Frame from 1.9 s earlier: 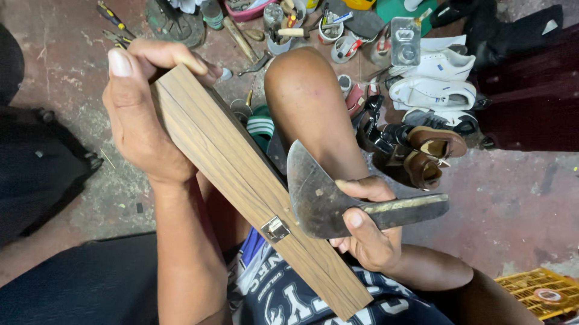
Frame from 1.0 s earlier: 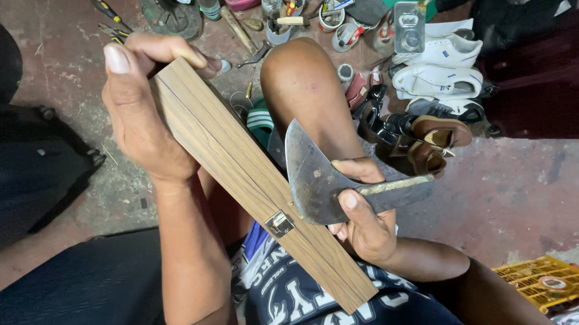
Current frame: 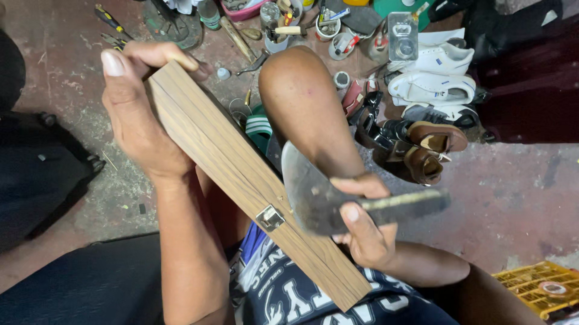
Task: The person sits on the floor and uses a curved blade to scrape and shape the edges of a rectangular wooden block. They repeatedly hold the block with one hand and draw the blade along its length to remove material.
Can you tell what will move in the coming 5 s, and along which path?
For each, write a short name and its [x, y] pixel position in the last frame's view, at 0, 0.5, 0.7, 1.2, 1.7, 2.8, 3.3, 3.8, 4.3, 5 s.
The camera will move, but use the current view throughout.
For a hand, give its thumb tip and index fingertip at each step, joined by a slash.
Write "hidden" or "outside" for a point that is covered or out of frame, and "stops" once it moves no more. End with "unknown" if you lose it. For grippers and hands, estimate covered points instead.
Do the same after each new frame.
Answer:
wooden box with metal latch: [254, 185] [257, 187] [255, 186] [263, 186] [258, 187] [261, 189] [263, 190] [263, 188] [267, 185] [281, 186]
curved steel knife: [340, 206] [339, 206] [333, 197] [338, 194] [333, 195] [343, 202] [342, 201] [339, 197] [345, 196] [355, 200]
left hand: [102, 81]/[185, 74] [101, 70]/[188, 81] [103, 70]/[190, 79] [118, 76]/[200, 79] [111, 77]/[194, 76] [106, 72]/[194, 76] [108, 70]/[195, 73] [116, 69]/[198, 77] [113, 63]/[201, 69] [143, 48]/[222, 63]
right hand: [352, 209]/[344, 186] [348, 210]/[338, 184] [346, 205]/[336, 179] [348, 198]/[342, 167] [345, 203]/[337, 177] [353, 207]/[342, 181] [356, 205]/[340, 180] [355, 197]/[340, 178] [358, 200]/[346, 177] [369, 195]/[357, 171]

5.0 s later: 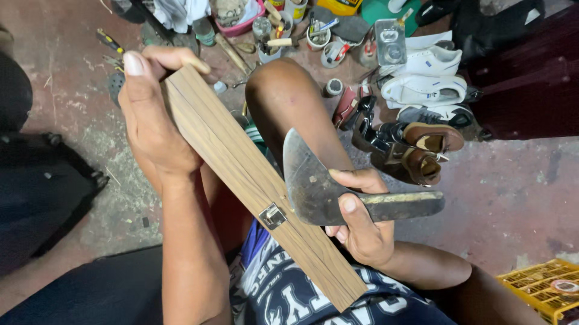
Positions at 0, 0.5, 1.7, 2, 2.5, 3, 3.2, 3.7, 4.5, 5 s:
wooden box with metal latch: [262, 187] [262, 188] [273, 204] [271, 201] [257, 182] [259, 178] [262, 179] [266, 180] [269, 183] [274, 182]
curved steel knife: [337, 198] [330, 191] [342, 201] [341, 199] [333, 196] [327, 188] [331, 194] [334, 188] [339, 196] [339, 189]
left hand: [128, 69]/[203, 78] [123, 77]/[199, 84] [129, 90]/[208, 91] [130, 91]/[206, 92] [123, 75]/[197, 81] [131, 68]/[202, 76] [133, 68]/[205, 77] [133, 61]/[206, 76] [143, 69]/[212, 79] [151, 67]/[217, 76]
right hand: [349, 192]/[338, 171] [350, 194]/[335, 176] [357, 203]/[344, 182] [355, 203]/[343, 179] [346, 196]/[333, 177] [344, 191]/[332, 174] [348, 190]/[333, 174] [349, 190]/[335, 171] [352, 193]/[338, 176] [354, 192]/[341, 171]

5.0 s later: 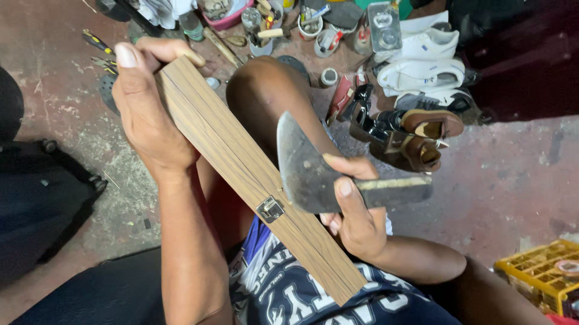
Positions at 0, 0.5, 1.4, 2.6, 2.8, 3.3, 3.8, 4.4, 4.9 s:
wooden box with metal latch: [260, 181] [261, 177] [265, 179] [267, 178] [270, 178] [273, 178] [280, 178] [276, 180] [271, 177]
curved steel knife: [330, 183] [329, 181] [330, 175] [335, 180] [335, 178] [345, 183] [341, 177] [341, 179] [337, 181]
left hand: [114, 67]/[192, 72] [119, 62]/[194, 71] [122, 59]/[201, 70] [132, 62]/[204, 70] [133, 59]/[209, 69] [136, 56]/[210, 68] [148, 58]/[220, 70] [147, 62]/[220, 71] [146, 58]/[214, 67]
right hand: [345, 186]/[331, 165] [350, 183]/[334, 165] [349, 181]/[333, 160] [354, 184]/[338, 165] [355, 177]/[338, 162] [358, 185]/[341, 164] [362, 181]/[346, 160] [360, 183]/[344, 162] [359, 182]/[341, 164]

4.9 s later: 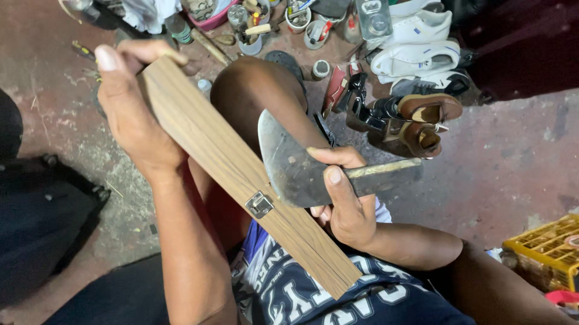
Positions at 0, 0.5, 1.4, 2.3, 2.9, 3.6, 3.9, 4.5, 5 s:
wooden box with metal latch: [248, 177] [251, 176] [245, 175] [236, 172] [206, 155] [196, 144] [197, 139] [185, 141] [174, 147]
curved steel knife: [315, 176] [315, 169] [319, 171] [296, 169] [311, 119] [305, 118] [306, 117] [293, 164] [284, 169]
left hand: [97, 70]/[177, 72] [96, 71]/[178, 76] [82, 74]/[170, 75] [71, 60]/[163, 63] [239, 212]/[225, 177] [233, 177]/[222, 174] [225, 168]/[220, 169] [204, 175]/[179, 163] [200, 179]/[169, 161]
right hand: [336, 175]/[319, 159] [331, 169]/[315, 147] [335, 173]/[318, 149] [320, 156]/[291, 151] [333, 116]/[309, 98] [328, 110]/[303, 97] [329, 114]/[306, 97] [297, 177]/[297, 137] [269, 188]/[263, 163]

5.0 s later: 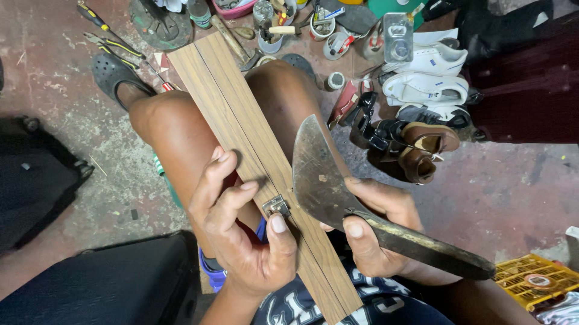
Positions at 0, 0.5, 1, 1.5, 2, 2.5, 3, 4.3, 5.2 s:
wooden box with metal latch: [265, 177] [262, 181] [268, 180] [272, 178] [271, 177] [276, 175] [276, 173] [275, 181] [276, 180]
curved steel knife: [355, 208] [353, 212] [354, 196] [346, 184] [334, 171] [339, 160] [335, 161] [318, 149] [320, 147]
left hand: [278, 211]/[246, 186] [277, 212]/[248, 186] [279, 212]/[250, 182] [283, 214]/[252, 181] [282, 210]/[249, 179] [283, 208]/[250, 178] [282, 209]/[244, 178] [141, 21]/[223, 47] [160, 30]/[225, 60]
right hand: [344, 229]/[324, 194] [350, 229]/[356, 181] [361, 207]/[359, 167] [360, 193]/[345, 157] [351, 178]/[335, 152] [356, 158]/[335, 134] [350, 162]/[330, 136] [323, 143]/[306, 129] [322, 138]/[305, 125]

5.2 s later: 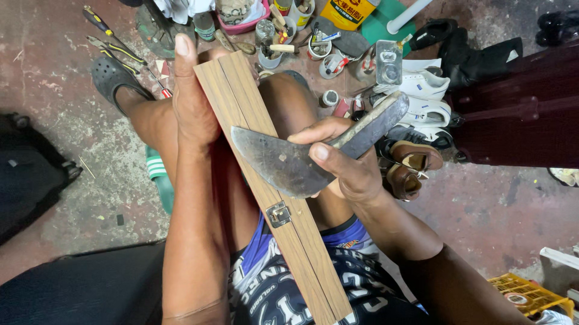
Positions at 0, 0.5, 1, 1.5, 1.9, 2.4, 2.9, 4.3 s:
curved steel knife: [314, 159] [332, 178] [318, 165] [324, 177] [328, 190] [329, 190] [335, 191] [339, 195]
left hand: [178, 48]/[232, 77] [172, 48]/[228, 81] [177, 51]/[234, 78] [167, 49]/[230, 82] [162, 41]/[237, 73] [170, 45]/[242, 78] [175, 50]/[245, 78] [183, 48]/[249, 73]
right hand: [317, 150]/[301, 138] [335, 171]/[320, 163] [325, 157]/[305, 146] [335, 171]/[317, 157] [339, 199]/[324, 160] [335, 201]/[326, 166] [358, 199]/[333, 165] [352, 198]/[333, 168]

